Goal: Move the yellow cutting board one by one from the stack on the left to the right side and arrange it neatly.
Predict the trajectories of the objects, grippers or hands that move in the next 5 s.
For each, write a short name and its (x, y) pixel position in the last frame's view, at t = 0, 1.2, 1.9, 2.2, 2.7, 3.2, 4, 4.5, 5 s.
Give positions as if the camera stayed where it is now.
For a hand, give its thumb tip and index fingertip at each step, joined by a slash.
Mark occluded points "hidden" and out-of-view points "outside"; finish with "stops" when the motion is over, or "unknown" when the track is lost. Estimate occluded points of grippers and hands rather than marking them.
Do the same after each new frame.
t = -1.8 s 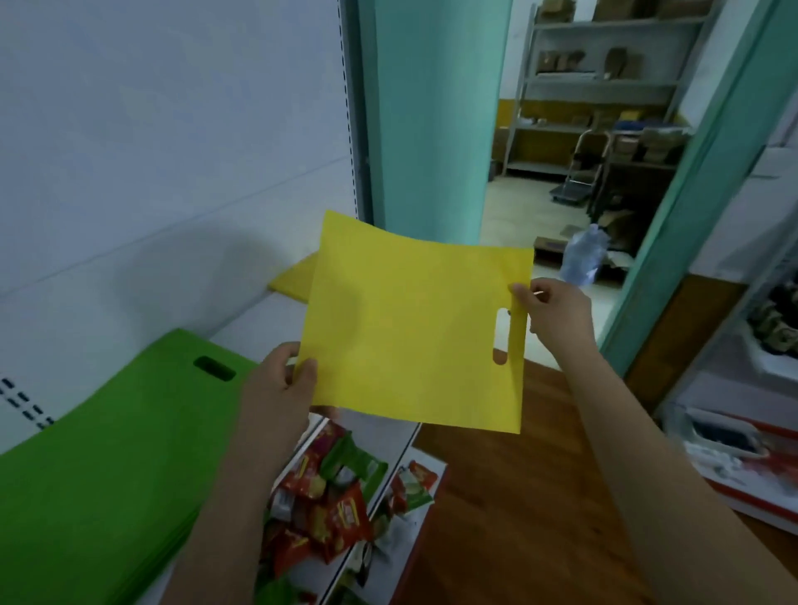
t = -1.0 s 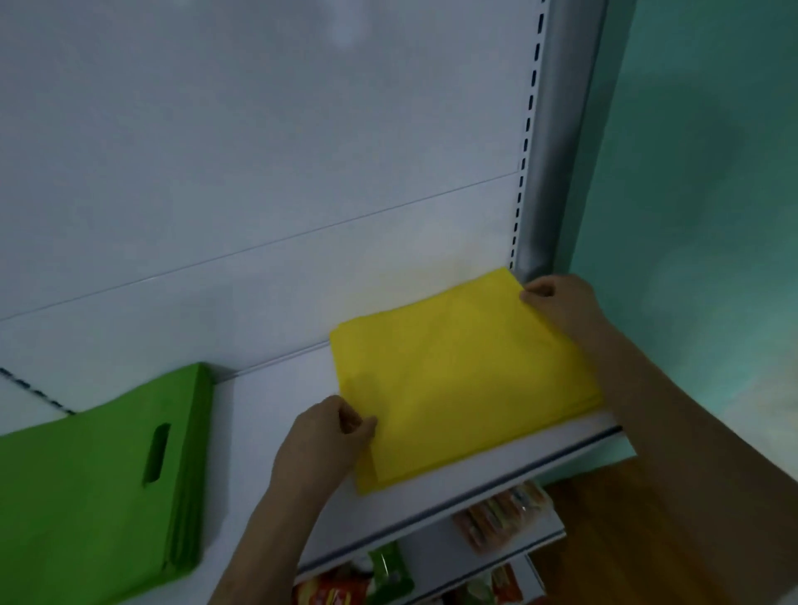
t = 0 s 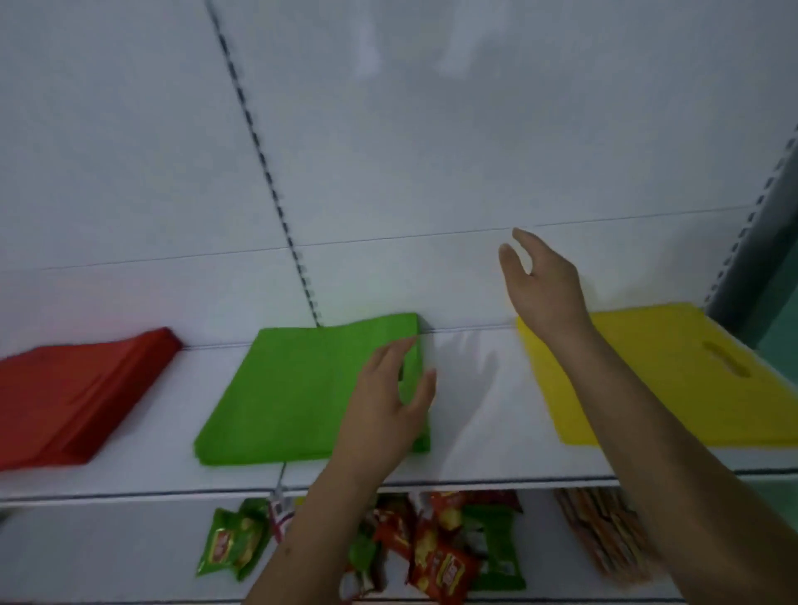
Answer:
yellow flat bag with handle slot: hidden outside outside outside outside outside outside (324, 494) (589, 437)
left hand: (433, 369)/(415, 332) outside outside outside outside outside outside (235, 439)/(255, 428) (465, 407)/(487, 403)
right hand: (505, 246)/(516, 230) outside outside outside outside outside outside outside/(467, 595) outside/(797, 446)

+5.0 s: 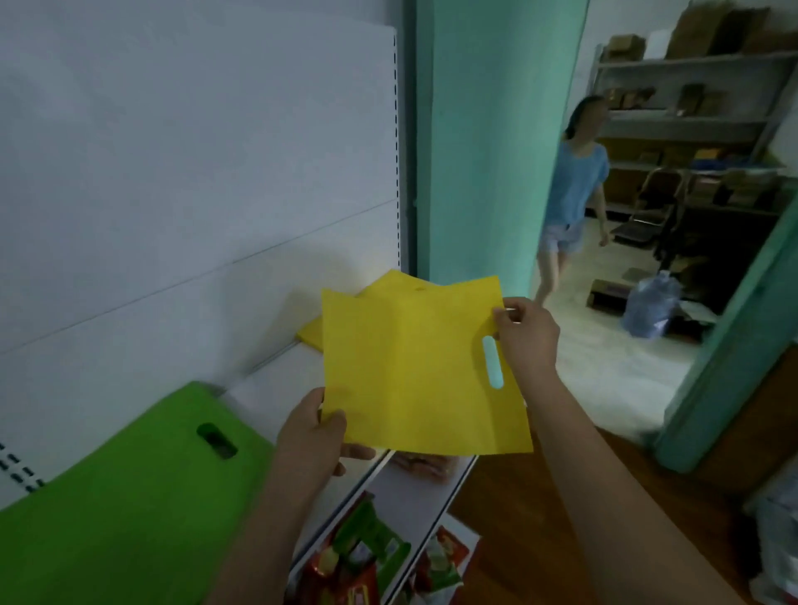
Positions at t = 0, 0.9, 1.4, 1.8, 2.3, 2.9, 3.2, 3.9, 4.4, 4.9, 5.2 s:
yellow flat bag with handle slot: (421, 368) (401, 325) (407, 318) stops
left hand: (338, 409)/(352, 393) (372, 362)/(338, 352) (364, 351)/(329, 339) (280, 434)/(220, 421) unknown
right hand: (501, 308)/(496, 306) (412, 275)/(410, 273) (384, 275)/(387, 256) (220, 306)/(208, 281) unknown

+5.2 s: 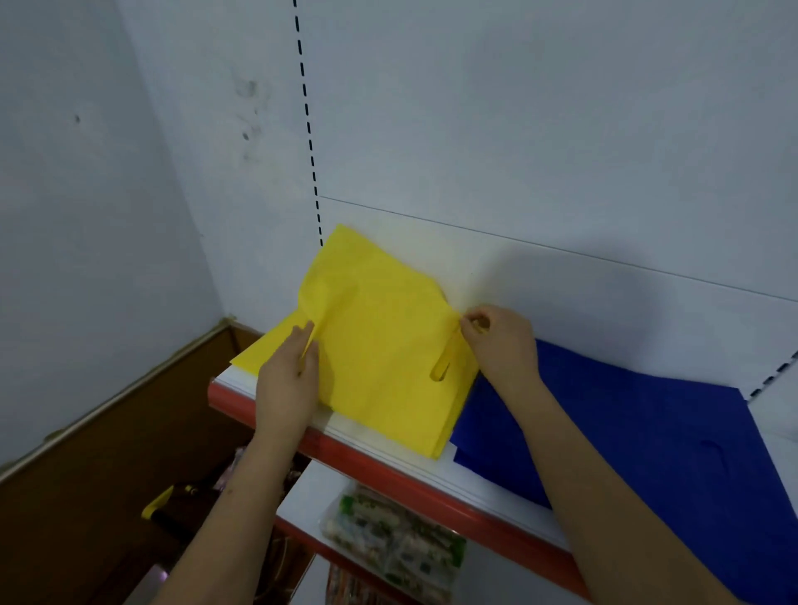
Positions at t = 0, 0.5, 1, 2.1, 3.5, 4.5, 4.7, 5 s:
yellow flat bag with handle slot: (378, 339) (423, 355) (710, 534) hidden hidden hidden hidden hidden
left hand: (315, 342)/(312, 320) (339, 344)/(349, 326) (606, 419)/(646, 429) unknown
right hand: (465, 316)/(465, 324) (538, 309)/(496, 311) outside unknown

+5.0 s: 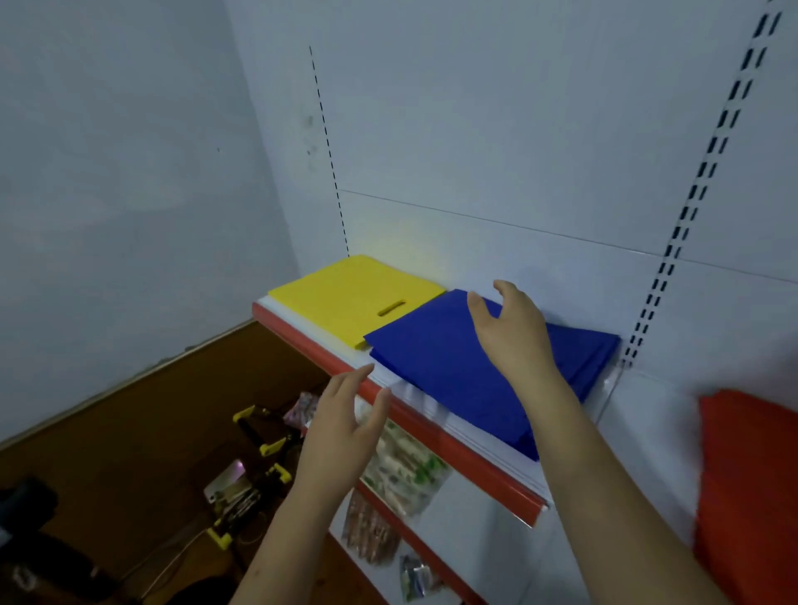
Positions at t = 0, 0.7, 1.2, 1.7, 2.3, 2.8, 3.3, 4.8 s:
yellow flat bag with handle slot: (357, 297) (357, 297) (357, 295) (378, 268) (762, 443) hidden hidden hidden
left hand: (390, 387)/(376, 356) (307, 291)/(292, 283) (297, 278)/(302, 271) (297, 262)/(302, 264) (557, 372)/(559, 373) unknown
right hand: (473, 290)/(496, 275) (402, 289)/(440, 292) (388, 259)/(406, 249) (441, 247)/(441, 252) outside unknown

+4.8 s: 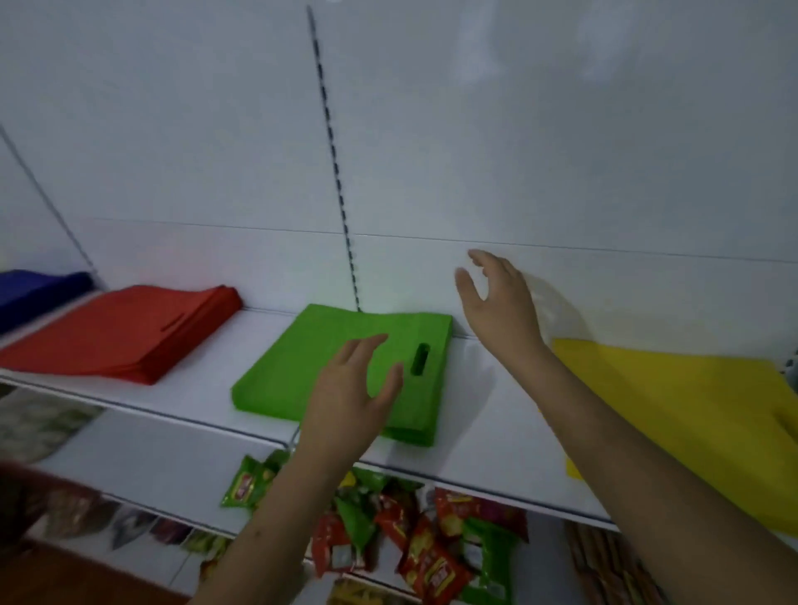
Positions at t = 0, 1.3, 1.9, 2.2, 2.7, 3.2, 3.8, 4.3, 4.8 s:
yellow flat bag with handle slot: outside outside outside outside outside outside outside outside (189, 421)
left hand: (401, 363)/(388, 332) outside outside outside outside outside outside outside (163, 358)/(158, 359)
right hand: (459, 272)/(467, 256) outside outside outside outside outside outside outside (235, 567)/(237, 572)

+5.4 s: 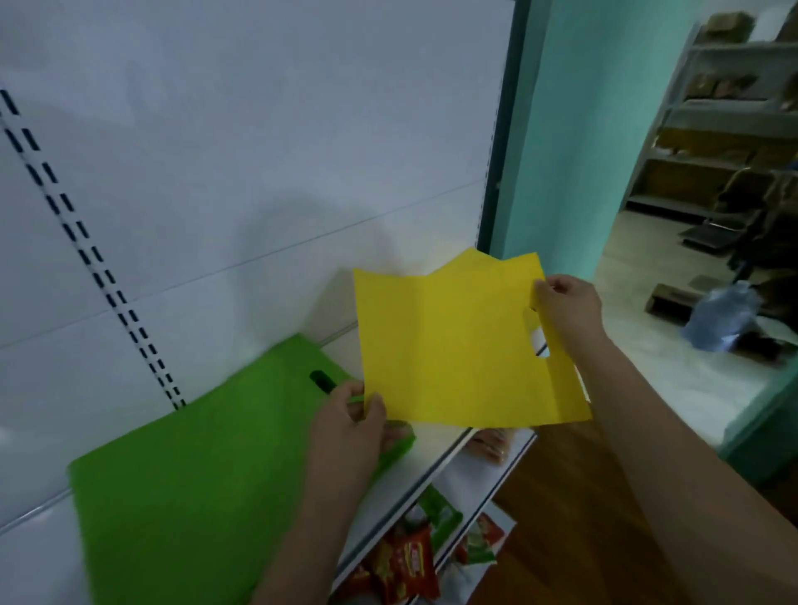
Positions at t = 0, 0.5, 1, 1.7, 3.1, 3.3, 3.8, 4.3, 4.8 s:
yellow flat bag with handle slot: (461, 347) (487, 296) (489, 299) (473, 309) hidden hidden hidden hidden hidden
left hand: (376, 394)/(378, 388) (474, 341)/(467, 365) (467, 333)/(456, 353) (279, 489)/(217, 474) unknown
right hand: (540, 283)/(535, 299) (494, 244)/(490, 245) (482, 243)/(484, 249) (151, 278)/(132, 251) unknown

